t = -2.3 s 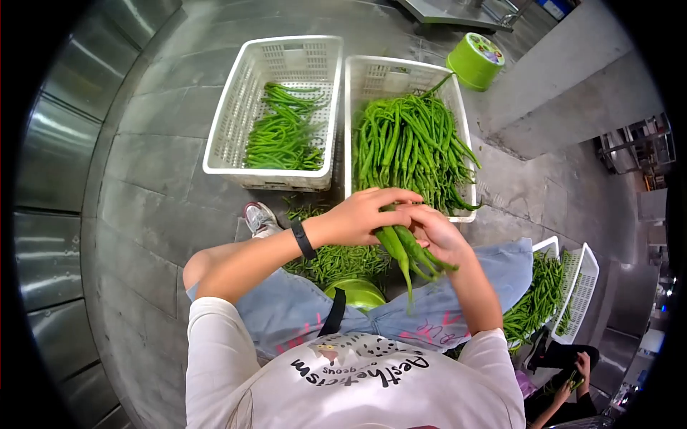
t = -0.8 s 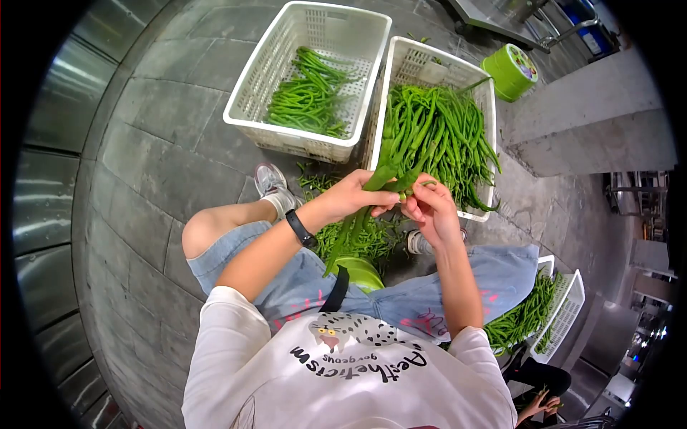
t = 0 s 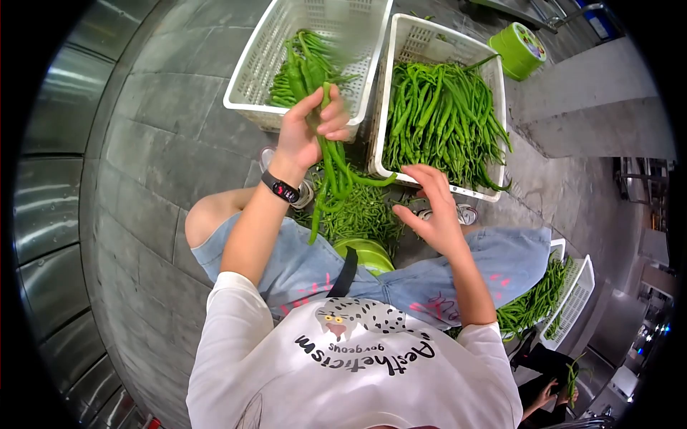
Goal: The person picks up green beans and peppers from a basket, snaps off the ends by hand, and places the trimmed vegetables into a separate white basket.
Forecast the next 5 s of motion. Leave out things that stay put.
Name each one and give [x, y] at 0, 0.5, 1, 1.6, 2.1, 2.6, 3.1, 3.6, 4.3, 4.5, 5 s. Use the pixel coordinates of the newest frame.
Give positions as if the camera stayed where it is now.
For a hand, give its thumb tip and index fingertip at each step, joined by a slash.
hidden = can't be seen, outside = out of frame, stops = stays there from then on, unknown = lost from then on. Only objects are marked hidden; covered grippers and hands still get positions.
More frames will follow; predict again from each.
bunch of long green peppers: [325, 131] [328, 135] [353, 151] [358, 168] [355, 165] [367, 173] [352, 179] [355, 185] [300, 125] [298, 125] [306, 130]
left hand: [319, 90]/[332, 94] [322, 91]/[335, 93] [383, 146]/[386, 138] [394, 163]/[400, 156] [391, 158]/[394, 157] [385, 177]/[386, 162] [387, 183]/[392, 181] [393, 193]/[402, 189] [276, 81]/[297, 81] [285, 84]/[293, 85] [303, 92]/[303, 99]
right hand: [402, 206]/[406, 173] [418, 174]/[420, 175] [408, 147]/[410, 127] [418, 139]/[409, 144] [427, 180]/[433, 198] [417, 157]/[407, 180] [415, 173]/[422, 189] [428, 151]/[427, 180] [394, 224]/[398, 212] [386, 210]/[388, 211] [354, 212]/[358, 224]

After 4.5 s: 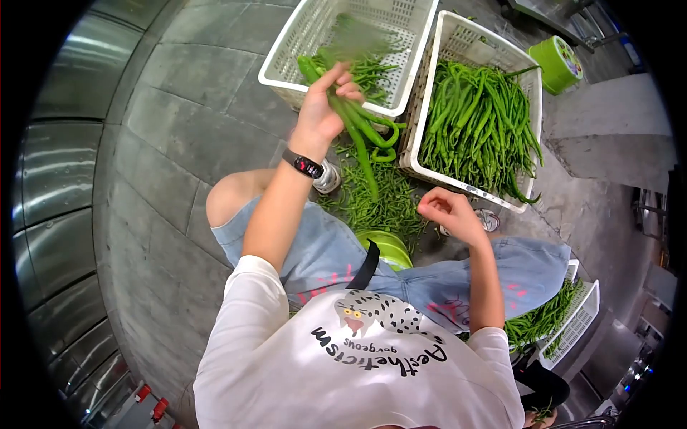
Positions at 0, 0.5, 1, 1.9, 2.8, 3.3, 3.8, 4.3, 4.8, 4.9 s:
bunch of long green peppers: [343, 109] [353, 115] [334, 94] hidden hidden hidden hidden hidden hidden hidden
bunch of long green peppers: hidden hidden hidden hidden [554, 89] [430, 130] [420, 156] [415, 169] stops
left hand: [335, 65]/[342, 67] [352, 75]/[351, 83] [315, 63]/[316, 71] [382, 71]/[380, 67] [415, 107]/[418, 89] [432, 160]/[443, 112] [443, 161]/[443, 161] [441, 176]/[450, 175] [444, 174]/[438, 178] [442, 175]/[438, 179]
right hand: [422, 208]/[423, 209] [394, 207]/[395, 219] [403, 216]/[382, 201] [456, 129]/[439, 116] [548, 80]/[555, 79] [450, 144]/[450, 129] [473, 144]/[468, 152] [467, 162]/[458, 169] [454, 159]/[449, 158] [454, 161]/[451, 163]

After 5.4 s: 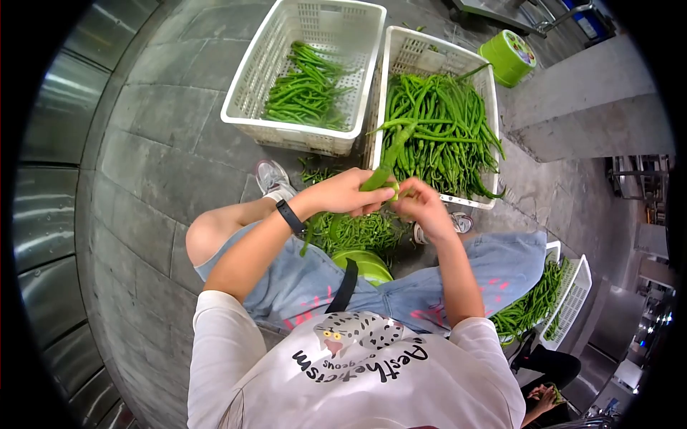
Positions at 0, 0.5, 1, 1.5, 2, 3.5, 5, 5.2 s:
bunch of long green peppers: [368, 187] [376, 213] [380, 207] [374, 202] [359, 172] [323, 163] [324, 144] [325, 146]
left hand: [392, 195]/[394, 196] [386, 233]/[390, 219] [396, 223]/[400, 224] [393, 215]/[390, 202] [381, 170]/[379, 176] [308, 104]/[332, 111] [325, 118]/[328, 128] [328, 118]/[329, 125]
right hand: [396, 199]/[396, 195] [425, 182]/[421, 181] [446, 192]/[442, 193] [413, 202]/[413, 195] [409, 195]/[410, 207] [383, 221]/[382, 219] [344, 179]/[351, 163] [374, 176]/[378, 173]

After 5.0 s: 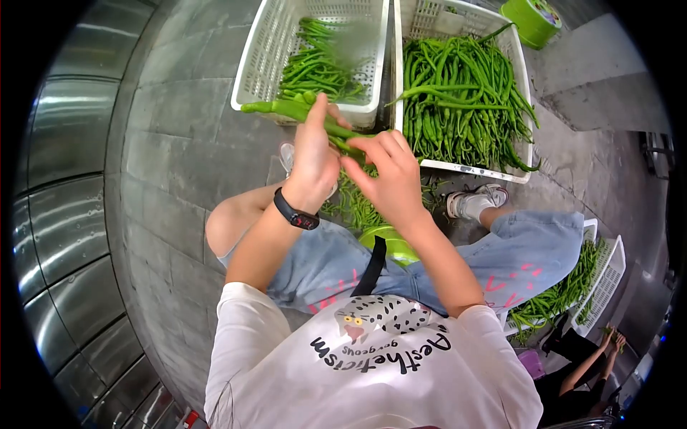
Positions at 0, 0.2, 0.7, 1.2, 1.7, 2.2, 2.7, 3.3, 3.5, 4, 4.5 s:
bunch of long green peppers: [327, 124] [330, 126] [324, 123] [284, 142] [291, 54] [333, 54] hidden hidden hidden hidden hidden
bunch of long green peppers: [445, 97] [445, 97] [445, 97] [445, 97] [445, 97] [447, 89] [449, 69] [379, 121] [402, 160] [383, 160] [380, 170]
left hand: [324, 97]/[330, 107] [327, 96]/[330, 104] [314, 102]/[310, 82] [228, 109]/[239, 140] [269, 40]/[272, 40] [318, 50]/[309, 47] [368, 79]/[364, 75] [386, 85]/[398, 84] [428, 138]/[437, 124] [414, 148]/[422, 152] [416, 159]/[418, 169]
right hand: [352, 162]/[358, 144] [386, 156]/[391, 152] [426, 167]/[432, 163] [415, 193]/[417, 182] [466, 172]/[466, 171] [461, 105]/[455, 84] [468, 85]/[468, 74] [450, 126]/[431, 107] [430, 129]/[416, 120] [433, 135]/[428, 143] [427, 139]/[423, 128]

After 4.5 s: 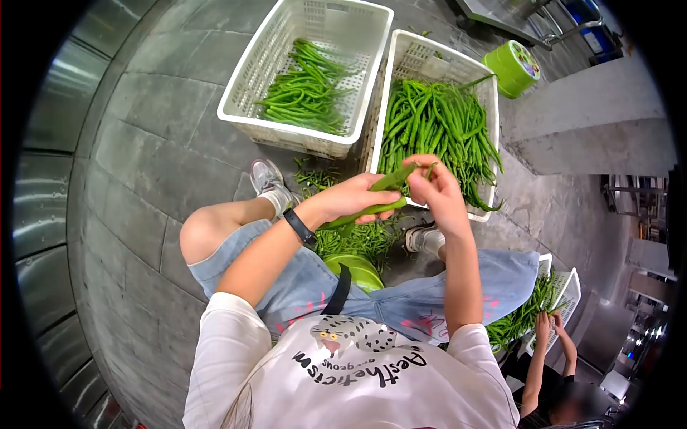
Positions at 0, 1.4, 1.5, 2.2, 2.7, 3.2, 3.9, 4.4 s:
bunch of long green peppers: [365, 202] [360, 211] [360, 211] [300, 153] [300, 152] [301, 150] [323, 155] [296, 145]
left hand: [400, 195]/[398, 204] [400, 199]/[400, 202] [401, 200]/[404, 203] [290, 105]/[290, 109] [287, 111]/[279, 114] [272, 110]/[273, 116] [295, 106]/[297, 121] [260, 99]/[262, 109]
right hand: [412, 179]/[409, 169] [415, 188]/[413, 191] [419, 187]/[416, 190] [375, 235]/[382, 216] [340, 211]/[332, 207] [357, 207]/[359, 209] [422, 201]/[402, 214] [395, 158]/[397, 161]

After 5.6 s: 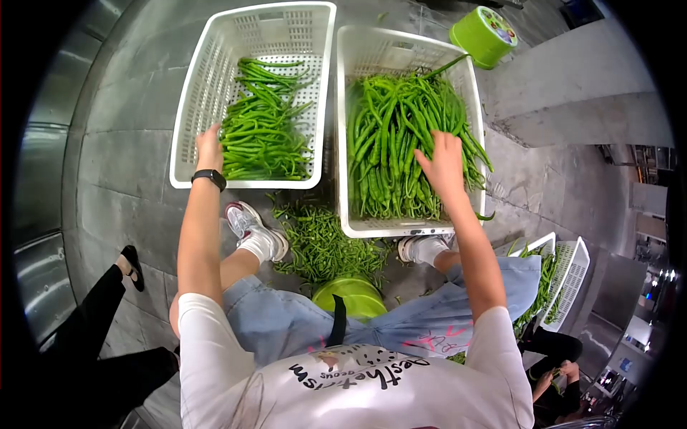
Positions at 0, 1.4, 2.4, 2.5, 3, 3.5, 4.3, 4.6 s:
bunch of long green peppers: hidden [378, 298] [342, 278] [342, 278] [331, 286] [335, 291] [318, 289] [319, 291]
left hand: [219, 122]/[211, 128] [360, 304]/[377, 301] [363, 274]/[365, 273] [363, 274]/[365, 275] [349, 266]/[356, 273] [365, 288]/[369, 278] [352, 288]/[350, 277] [355, 293]/[354, 280]
right hand: [421, 151]/[436, 133] [368, 275]/[358, 282] [383, 262]/[379, 266] [385, 261]/[380, 266] [404, 266]/[392, 274] [378, 271]/[375, 269] [362, 281]/[366, 275] [364, 284]/[369, 281]

